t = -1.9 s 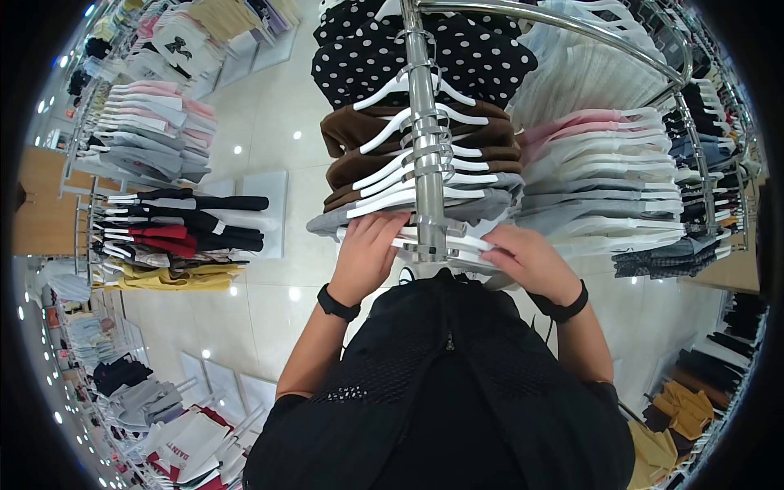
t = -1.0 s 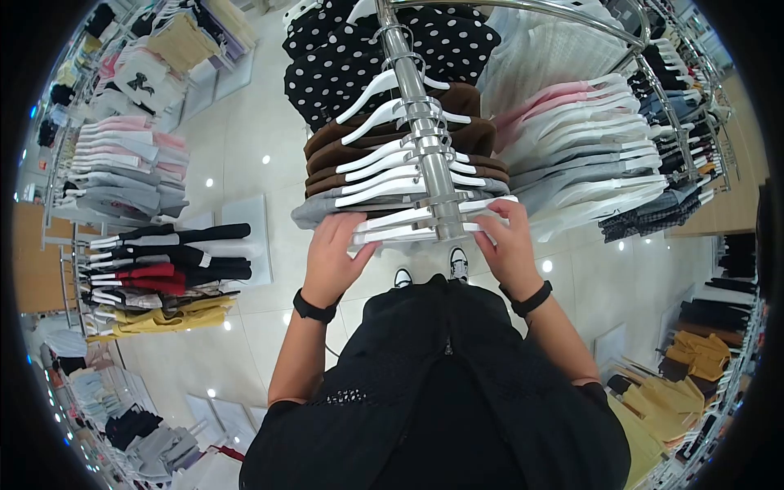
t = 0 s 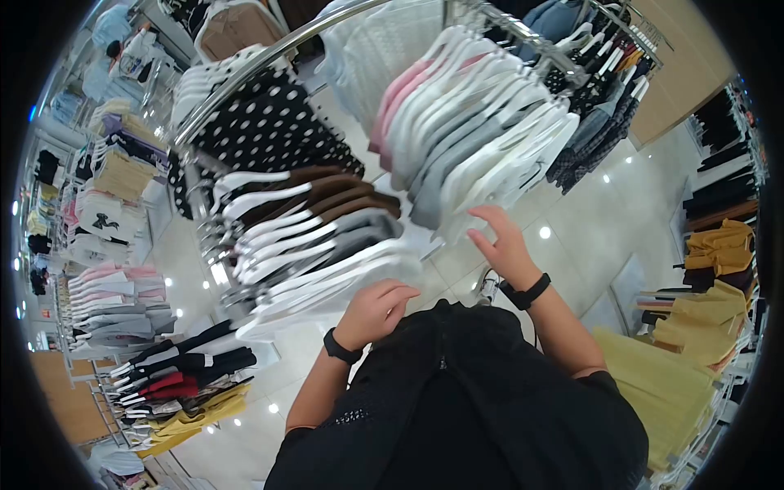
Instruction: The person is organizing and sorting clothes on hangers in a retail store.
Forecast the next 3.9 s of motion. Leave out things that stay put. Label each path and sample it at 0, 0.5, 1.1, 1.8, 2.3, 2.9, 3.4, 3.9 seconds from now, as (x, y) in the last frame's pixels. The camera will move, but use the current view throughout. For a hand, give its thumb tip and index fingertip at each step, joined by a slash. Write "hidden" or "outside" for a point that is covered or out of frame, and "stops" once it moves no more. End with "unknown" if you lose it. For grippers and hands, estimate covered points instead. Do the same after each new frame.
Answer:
white printed T-shirt on hanger: (514, 171) (500, 167) (522, 173) (530, 186) (468, 259) (481, 239) (538, 184) (519, 174)
bunch of white printed T-shirts on hangers: (500, 157) (500, 157) (526, 144) (590, 162) (581, 145) (530, 142) (532, 133) (532, 133)
left hand: (400, 301)/(414, 294) (499, 184)/(497, 159) (513, 153)/(502, 133) (534, 177)/(534, 162) (465, 289)/(463, 274) (487, 236)/(479, 223) (531, 163)/(523, 154) (521, 168)/(514, 155)
right hand: (476, 230)/(477, 211) (566, 135)/(567, 114) (598, 122)/(598, 110) (630, 128)/(626, 116) (605, 103)/(597, 87) (547, 114)/(543, 98) (593, 127)/(585, 127) (575, 125)/(568, 121)

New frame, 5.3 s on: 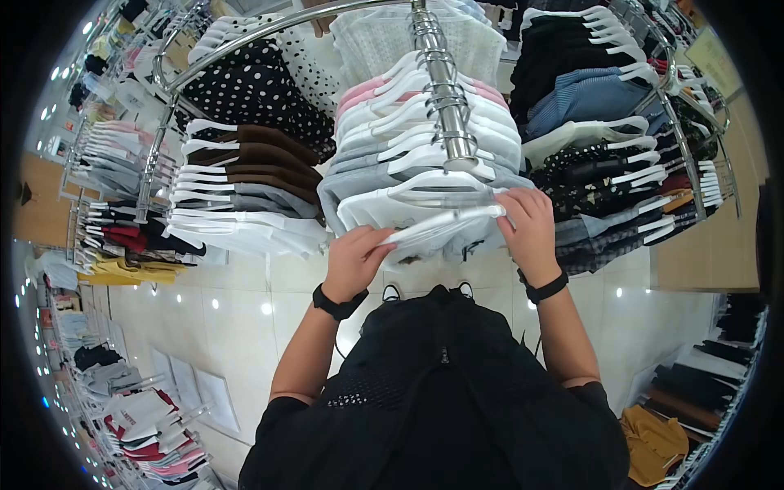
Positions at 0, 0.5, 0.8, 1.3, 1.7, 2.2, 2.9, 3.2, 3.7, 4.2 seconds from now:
white printed T-shirt on hanger: (443, 233) (441, 238) (443, 247) (453, 261) (445, 248) (441, 224) hidden hidden hidden hidden
bunch of white printed T-shirts on hangers: (416, 202) (416, 202) (416, 202) (416, 202) (416, 202) (438, 208) (523, 276) (577, 304) (623, 279) (612, 252)
bunch of gray T-shirts on hangers: (392, 169) (392, 169) (392, 169) (392, 169) (392, 169) (392, 169) (454, 202) (459, 206) (436, 250) (442, 215)
left hand: (393, 246)/(391, 233) (395, 242)/(398, 231) (385, 239)/(389, 230) (393, 263)/(396, 250) (395, 239)/(399, 226) (372, 201)/(370, 177) (404, 188)/(393, 151) (400, 188)/(397, 172) (358, 225)/(359, 210) (387, 168)/(392, 138)
right hand: (501, 217)/(500, 195) (494, 229)/(486, 201) (504, 233)/(504, 215) (506, 249)/(522, 237) (495, 233)/(507, 222) (495, 217)/(502, 197) (617, 283)/(628, 276) (672, 345)/(682, 340) (699, 319)/(710, 312) (685, 311)/(694, 309)

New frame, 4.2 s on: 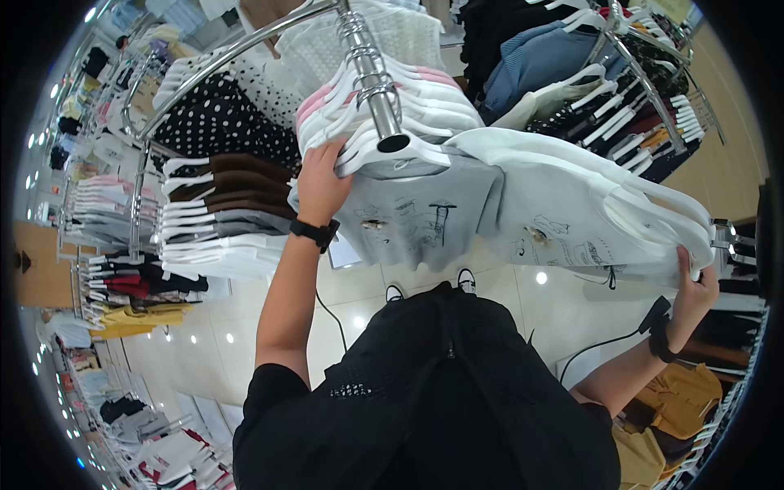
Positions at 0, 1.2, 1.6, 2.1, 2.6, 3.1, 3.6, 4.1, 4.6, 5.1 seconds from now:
bunch of white printed T-shirts on hangers: (588, 202) (551, 224) (430, 184) (402, 200) (385, 194) (367, 161) stops
bunch of gray T-shirts on hangers: (410, 202) (422, 247) (377, 261) (291, 305) (289, 321) (398, 252) (407, 210) (396, 212) (408, 208) (398, 213)
left hand: (347, 168)/(345, 139) (354, 243)/(362, 223) (314, 271)/(316, 250) (225, 332)/(215, 317) (220, 347)/(205, 334) (356, 260)/(354, 239) (363, 217)/(355, 192) (356, 210)/(345, 188) (367, 212)/(358, 189) (357, 202)/(347, 181)
right hand: (683, 248)/(693, 245) (637, 242)/(649, 239) (506, 166)/(526, 165) (444, 156)/(462, 149) (435, 158)/(444, 140) (457, 251)/(453, 234) (445, 189)/(441, 172) (444, 183)/(435, 151) (454, 184)/(440, 153) (445, 178)/(439, 155)

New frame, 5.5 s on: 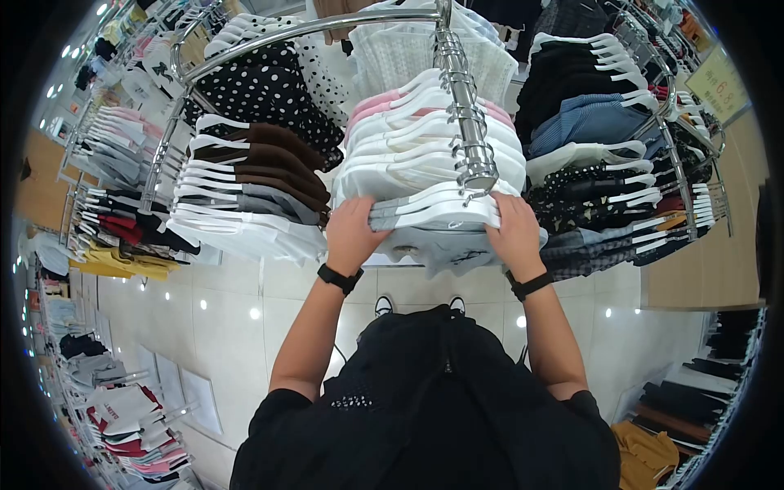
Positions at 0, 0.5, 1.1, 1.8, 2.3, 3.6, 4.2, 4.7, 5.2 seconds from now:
bunch of white printed T-shirts on hangers: (416, 175) (416, 175) (416, 175) (443, 185) (513, 236) (517, 291) (488, 270) (451, 232) (420, 282)
bunch of gray T-shirts on hangers: (439, 230) (437, 225) (457, 226) (485, 235) (415, 263) (501, 209) (455, 206) (463, 182) (459, 203)
left hand: (389, 227)/(375, 207) (395, 226)/(379, 204) (409, 229)/(400, 200) (416, 234)/(418, 216) (344, 258)/(343, 243) (421, 175)/(419, 155) (398, 181)/(393, 166) (395, 170)/(390, 152) (398, 175)/(391, 151)
right hand: (489, 216)/(493, 196) (499, 224)/(502, 204) (519, 197)/(513, 184) (504, 191)/(503, 174) (585, 250)/(593, 241) (590, 313)/(595, 303) (573, 279)/(578, 266) (532, 232)/(542, 217) (460, 324)/(467, 303)

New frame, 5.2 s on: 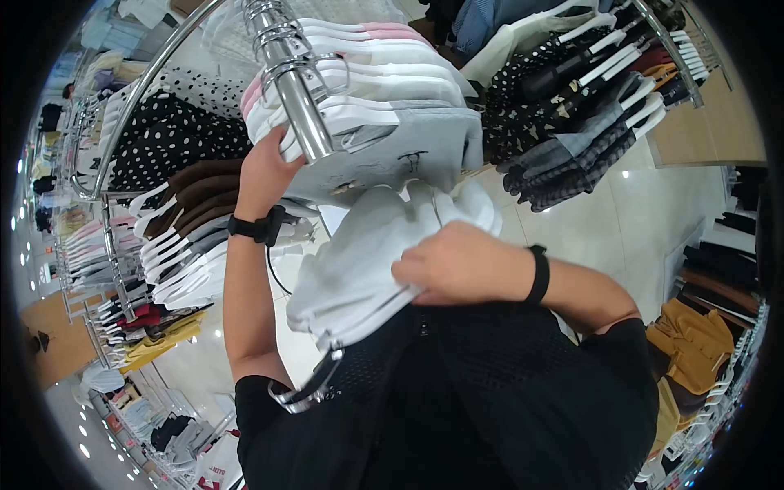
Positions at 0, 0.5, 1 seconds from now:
bunch of white printed T-shirts on hangers: (374, 257) (357, 294) (364, 222)
left hand: (304, 156)/(287, 135) (312, 165)/(294, 148) (329, 174)/(306, 149)
right hand: (417, 303)/(415, 278) (430, 267)/(426, 245) (463, 208)/(458, 192)

